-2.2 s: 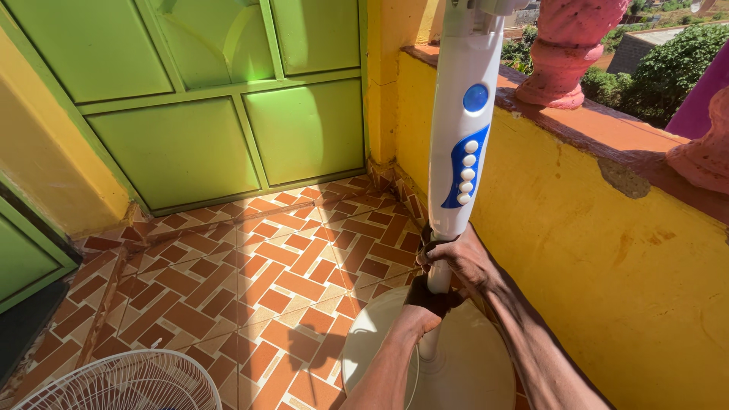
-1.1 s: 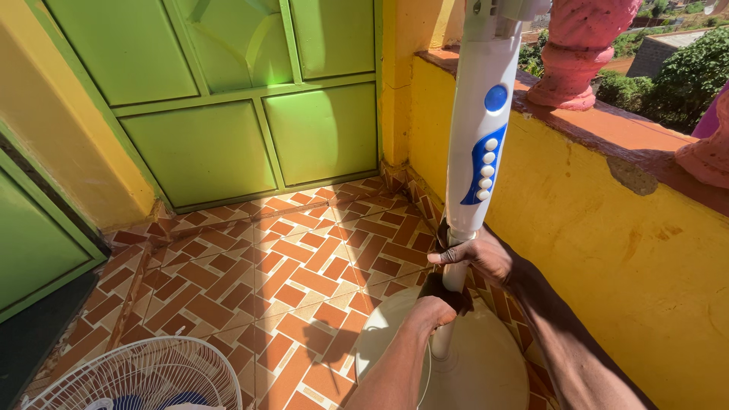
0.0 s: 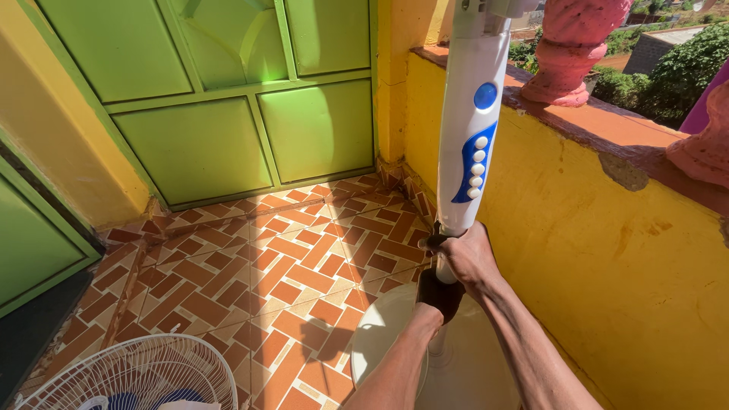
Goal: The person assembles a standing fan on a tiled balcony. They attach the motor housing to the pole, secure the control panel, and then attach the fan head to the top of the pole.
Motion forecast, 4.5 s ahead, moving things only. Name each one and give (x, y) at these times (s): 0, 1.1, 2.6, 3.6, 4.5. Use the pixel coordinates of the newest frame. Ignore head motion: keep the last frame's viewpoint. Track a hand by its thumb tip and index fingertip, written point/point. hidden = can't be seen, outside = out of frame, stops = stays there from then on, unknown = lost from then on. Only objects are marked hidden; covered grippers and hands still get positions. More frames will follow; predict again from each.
white standing fan body with blue control panel: (469, 142) (476, 144) (477, 142) (481, 147) (485, 144)
left hand: (467, 283)/(460, 282) (472, 286)/(467, 282) (464, 287)/(460, 283) (462, 265)/(459, 234) (469, 248)/(463, 238)
right hand: (431, 250)/(437, 245) (437, 246)/(440, 224) (425, 227)/(438, 237) (447, 249)/(449, 241) (465, 215)/(485, 183)

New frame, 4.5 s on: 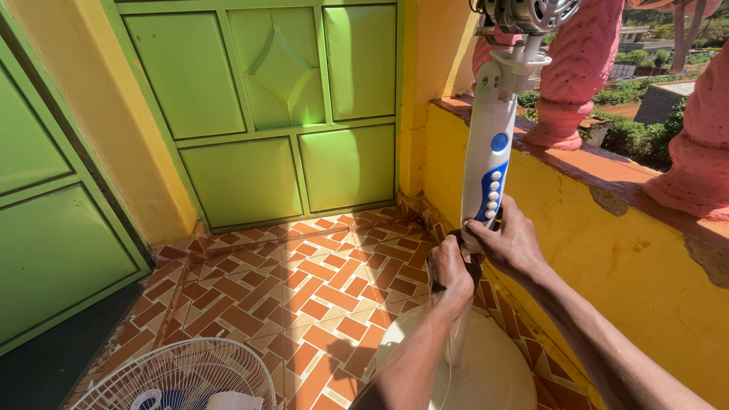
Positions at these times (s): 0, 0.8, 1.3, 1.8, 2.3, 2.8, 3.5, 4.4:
left hand: (476, 253)/(471, 245) (487, 249)/(484, 240) (483, 267)/(478, 251) (492, 272)/(469, 251) (492, 278)/(474, 250) (489, 273)/(474, 247) (485, 279)/(452, 255) (492, 265)/(471, 253)

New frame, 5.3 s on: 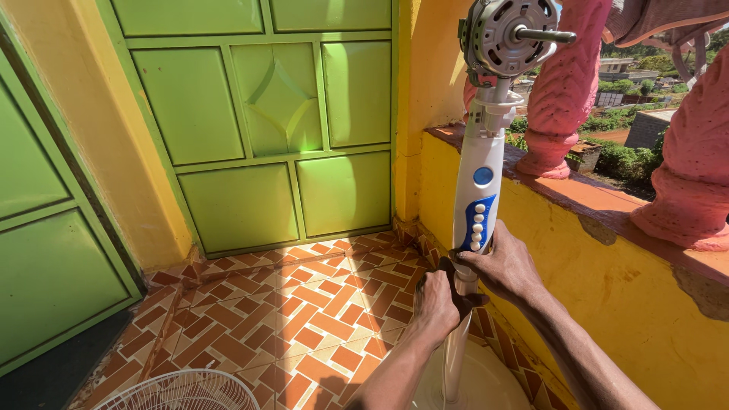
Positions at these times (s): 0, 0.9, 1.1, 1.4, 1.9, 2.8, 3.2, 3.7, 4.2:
white standing fan body with blue control panel: (476, 204) (478, 202) (477, 202) (477, 201) (477, 203) (477, 204) (478, 198) (483, 159) (498, 124)
left hand: (478, 302)/(461, 279) (478, 303)/(455, 282) (479, 284)/(465, 272) (479, 302)/(461, 275) (476, 294)/(463, 270) (481, 299)/(466, 271) (483, 301)/(463, 275) (482, 294)/(467, 274) (483, 292)/(467, 274)
right hand: (459, 254)/(480, 233) (461, 254)/(480, 234) (460, 254)/(479, 236) (461, 253)/(480, 234) (460, 254)/(479, 235) (461, 252)/(478, 235) (460, 248)/(477, 231) (462, 211)/(483, 186) (471, 175)/(492, 148)

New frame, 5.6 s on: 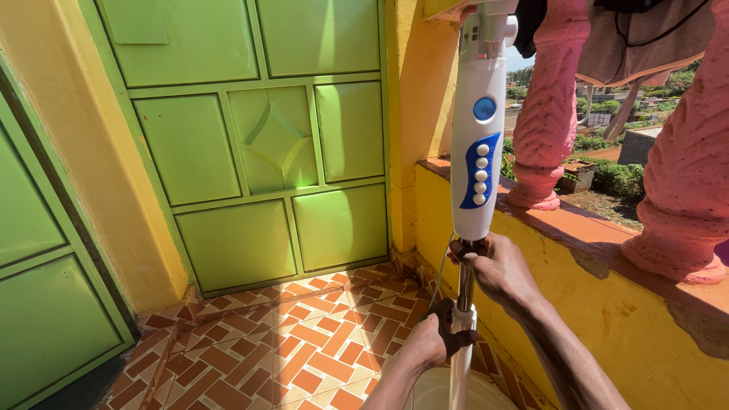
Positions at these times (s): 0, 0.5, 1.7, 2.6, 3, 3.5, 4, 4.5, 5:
red and white cloth: hidden hidden hidden hidden hidden hidden outside (492, 374) (469, 329)
left hand: (480, 334)/(461, 311) (476, 325)/(459, 303) (471, 296)/(457, 275) (484, 273)/(471, 277) (484, 270)/(471, 280) (485, 274)/(471, 267) (484, 272)/(468, 257) (484, 269)/(473, 270) (486, 269)/(472, 272)
right hand: (464, 254)/(457, 252) (466, 255)/(457, 249) (462, 258)/(452, 249) (507, 278)/(495, 253) (519, 375)/(509, 377) outside outside (511, 381)/(505, 370) (451, 339)/(461, 316)

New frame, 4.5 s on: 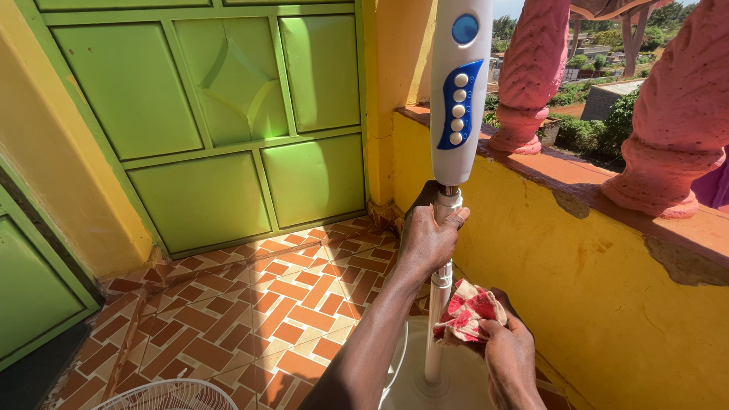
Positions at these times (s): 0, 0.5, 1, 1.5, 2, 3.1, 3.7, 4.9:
red and white cloth: (469, 313) (448, 272) (451, 271) (457, 268) (458, 291) (451, 260) (455, 285) (449, 272)
left hand: (466, 211)/(454, 213) (468, 210)/(454, 215) (465, 212)/(451, 210) (468, 215)/(453, 212) (463, 215)/(451, 220) (466, 216)/(451, 214) (468, 215)/(452, 196) (468, 216)/(453, 197)
right hand: (487, 318)/(481, 308) (431, 282)/(440, 260) (439, 280)/(438, 265) (439, 283)/(440, 271) (459, 298)/(453, 297) (432, 280)/(438, 259) (456, 291)/(450, 278) (443, 288)/(437, 274)

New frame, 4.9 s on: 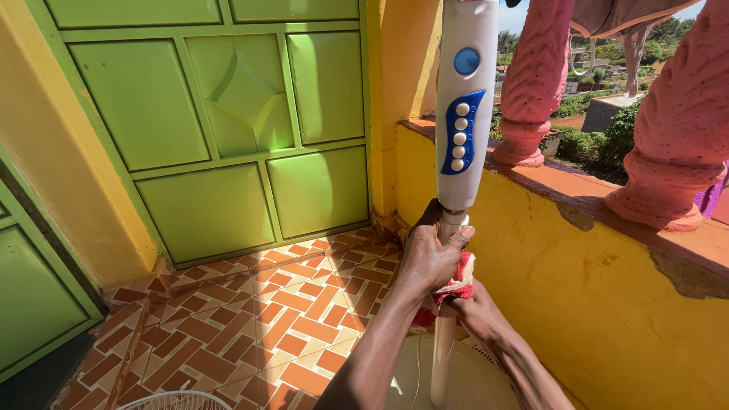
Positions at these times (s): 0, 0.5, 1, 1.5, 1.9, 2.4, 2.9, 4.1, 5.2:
white standing fan body with blue control panel: (464, 110) (465, 114) (467, 111) (471, 111) (468, 110) (469, 111) (467, 112) (476, 113) (471, 126)
red and white cloth: (453, 285) (455, 303) (479, 350) (465, 287) (455, 291) (453, 296) (455, 287) outside hidden
left hand: (471, 229)/(456, 211) (472, 232)/(457, 210) (474, 231)/(458, 210) (474, 230)/(459, 210) (473, 229)/(457, 211) (474, 234)/(455, 205) (473, 233)/(455, 209) (479, 236)/(457, 212) (479, 243)/(454, 211)
right hand: (447, 301)/(441, 287) (458, 315)/(454, 297) (490, 347)/(493, 339) (454, 299)/(453, 284) (439, 298)/(452, 269) (452, 299)/(441, 279) (437, 290)/(441, 280) (431, 390)/(445, 398) (460, 281)/(459, 262)

